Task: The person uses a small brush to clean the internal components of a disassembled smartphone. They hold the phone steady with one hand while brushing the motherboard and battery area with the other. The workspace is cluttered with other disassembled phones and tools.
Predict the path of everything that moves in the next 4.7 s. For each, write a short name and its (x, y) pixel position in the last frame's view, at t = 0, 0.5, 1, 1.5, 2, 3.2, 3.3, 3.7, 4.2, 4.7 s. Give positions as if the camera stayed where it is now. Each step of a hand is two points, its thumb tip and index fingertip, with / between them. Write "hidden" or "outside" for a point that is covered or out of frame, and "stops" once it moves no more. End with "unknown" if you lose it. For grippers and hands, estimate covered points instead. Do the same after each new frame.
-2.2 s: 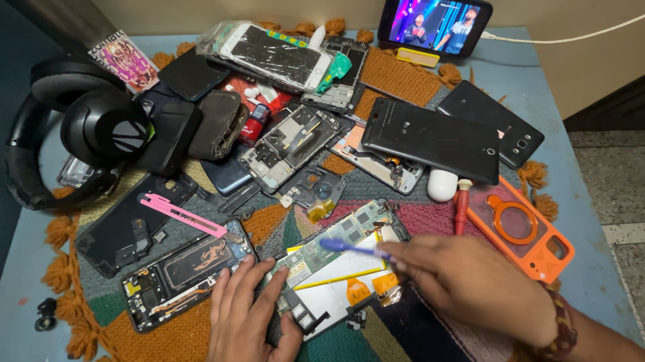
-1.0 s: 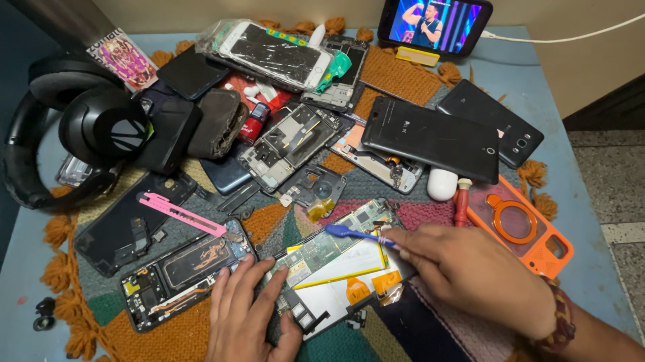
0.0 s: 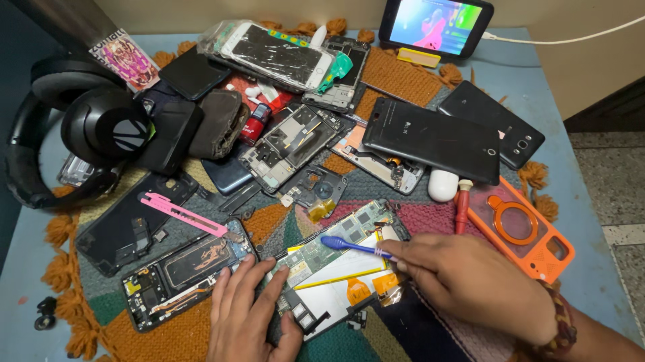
blue and pink toothbrush: (376, 251) (372, 249) (384, 235) (375, 250) (373, 260) (384, 247) (388, 239) (377, 262) (382, 248) (378, 256)
right hand: (407, 266)/(382, 242) (406, 270)/(376, 244) (411, 263)/(385, 236) (410, 265)/(385, 244) (413, 274)/(380, 252) (416, 265)/(391, 242) (420, 264)/(393, 241) (417, 274)/(387, 250) (421, 267)/(387, 245) (406, 277)/(376, 252)

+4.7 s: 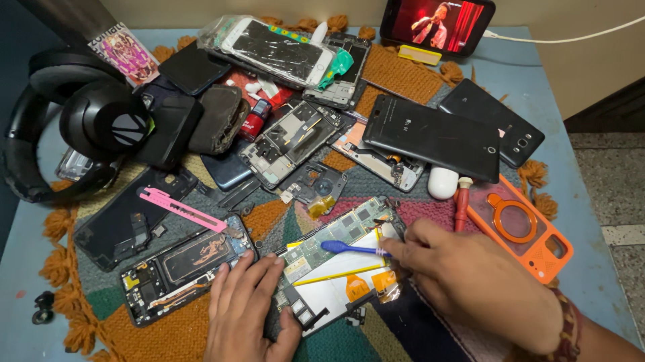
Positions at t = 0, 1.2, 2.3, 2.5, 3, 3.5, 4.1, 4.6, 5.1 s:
blue and pink toothbrush: (378, 251) (339, 283) (324, 279) (335, 288) (337, 269) (336, 252) (340, 249) (335, 256) (344, 250)
left hand: (285, 313)/(277, 262) (290, 312)/(245, 253) (289, 311)/(244, 254) (290, 312)/(243, 253) (288, 312)/(244, 254) (288, 310)/(244, 254) (287, 312)/(247, 253) stops
right hand: (405, 272)/(376, 247) (366, 297)/(337, 273) (365, 302)/(335, 277) (368, 304)/(336, 280) (377, 288)/(346, 263) (375, 268)/(345, 239) (373, 265)/(343, 240) (380, 269)/(347, 241) (386, 263)/(348, 235)

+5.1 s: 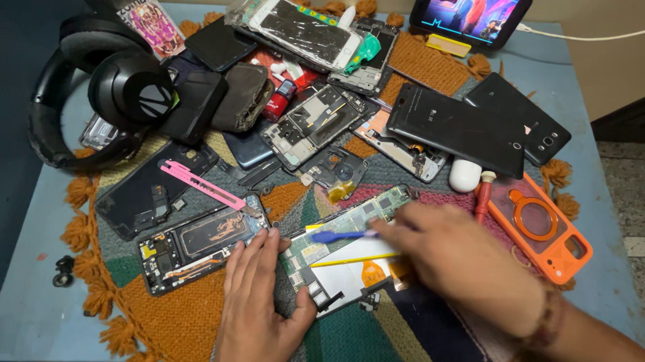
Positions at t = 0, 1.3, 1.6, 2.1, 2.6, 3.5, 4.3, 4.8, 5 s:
blue and pink toothbrush: (365, 234) (377, 227) (382, 227) (382, 233) (366, 241) (360, 250) (370, 249) (370, 254) (376, 249)
left hand: (302, 292)/(271, 230) (303, 290)/(273, 230) (303, 291)/(273, 231) (303, 292)/(274, 230) (304, 292)/(274, 231) (305, 293)/(282, 235) (305, 293)/(293, 240) (303, 294)/(303, 254) (304, 294)/(303, 253)
right hand: (407, 250)/(369, 220) (409, 246)/(374, 218) (419, 250)/(379, 219) (424, 252)/(381, 224) (411, 264)/(373, 233) (403, 281)/(372, 247) (407, 271)/(377, 243) (412, 275)/(374, 241) (412, 274)/(380, 238)

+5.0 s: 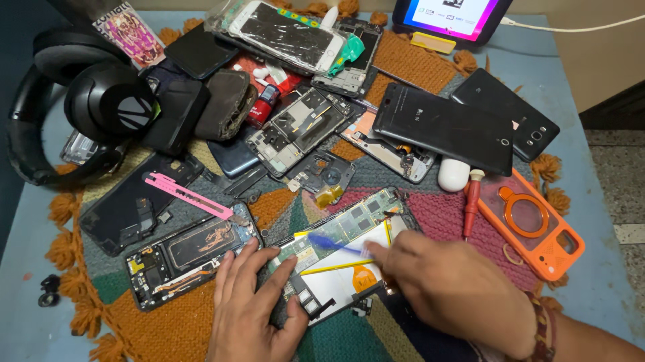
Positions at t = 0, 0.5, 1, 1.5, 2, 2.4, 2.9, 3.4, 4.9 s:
blue and pink toothbrush: (363, 253) (370, 239) (366, 254) (364, 261) (366, 252) (374, 253) (409, 234) (433, 177) (407, 193)
left hand: (294, 301)/(292, 260) (293, 301)/(291, 259) (293, 301)/(291, 259) (293, 300)/(291, 258) (293, 300)/(291, 260) (292, 301)/(291, 260) (292, 301)/(275, 248) (291, 301)/(274, 249) (317, 312)/(289, 251)
right hand: (400, 277)/(367, 242) (407, 271)/(376, 242) (407, 275)/(375, 247) (406, 278)/(367, 249) (402, 276)/(370, 252) (415, 272)/(378, 246) (446, 248)/(406, 229) (444, 196)/(436, 166) (384, 270)/(378, 240)

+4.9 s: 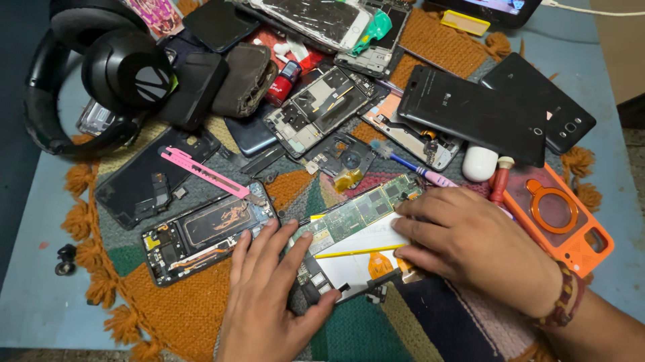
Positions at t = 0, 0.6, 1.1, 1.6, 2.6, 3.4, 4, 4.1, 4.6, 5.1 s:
white battery with yellow edges: (363, 240) (362, 240) (360, 236) (365, 234) (368, 236) (376, 241) (370, 258) (373, 256) (375, 269) (367, 256)
green motherboard: (355, 215) (355, 215) (350, 208) (351, 208) (355, 210) (365, 210) (363, 218) (361, 218) (358, 232) (355, 219)
left hand: (332, 296)/(306, 234) (334, 305)/(306, 233) (333, 302)/(304, 233) (321, 285)/(295, 232) (316, 285)/(302, 241) (316, 284)/(301, 240) (314, 282)/(301, 240) stops
right hand: (404, 257)/(399, 227) (404, 260)/(400, 232) (404, 253)/(411, 237) (427, 218)/(429, 203) (420, 229)/(417, 182) (430, 239)/(411, 221) (426, 228)/(408, 224) (422, 229)/(407, 221) (414, 257)/(419, 233) (418, 266)/(422, 254)

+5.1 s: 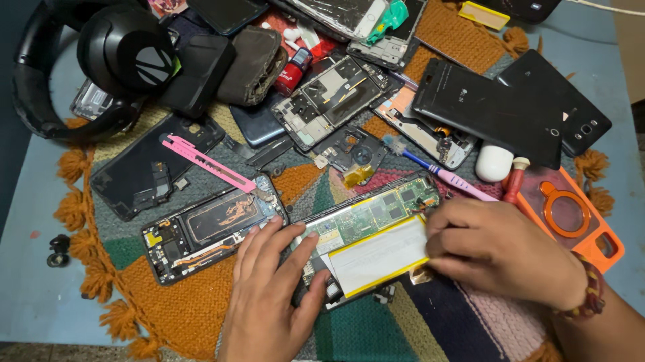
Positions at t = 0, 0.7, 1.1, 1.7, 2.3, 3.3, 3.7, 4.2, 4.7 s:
blue and pink toothbrush: (446, 176) (446, 176) (446, 176) (446, 176) (447, 176) (388, 234) (381, 258) (376, 237) (366, 247)
left hand: (323, 277)/(312, 238) (322, 274)/(317, 238) (319, 273)/(320, 242) (320, 273)/(323, 244) (320, 273)/(320, 241) (323, 274)/(292, 222) stops
right hand: (431, 268)/(436, 256) (429, 238)/(425, 216) (428, 234)/(423, 210) (411, 232)/(408, 194) (459, 188)/(461, 167) (428, 263)/(392, 238) (422, 273)/(383, 247) (415, 265)/(378, 240) (405, 272)/(370, 252)

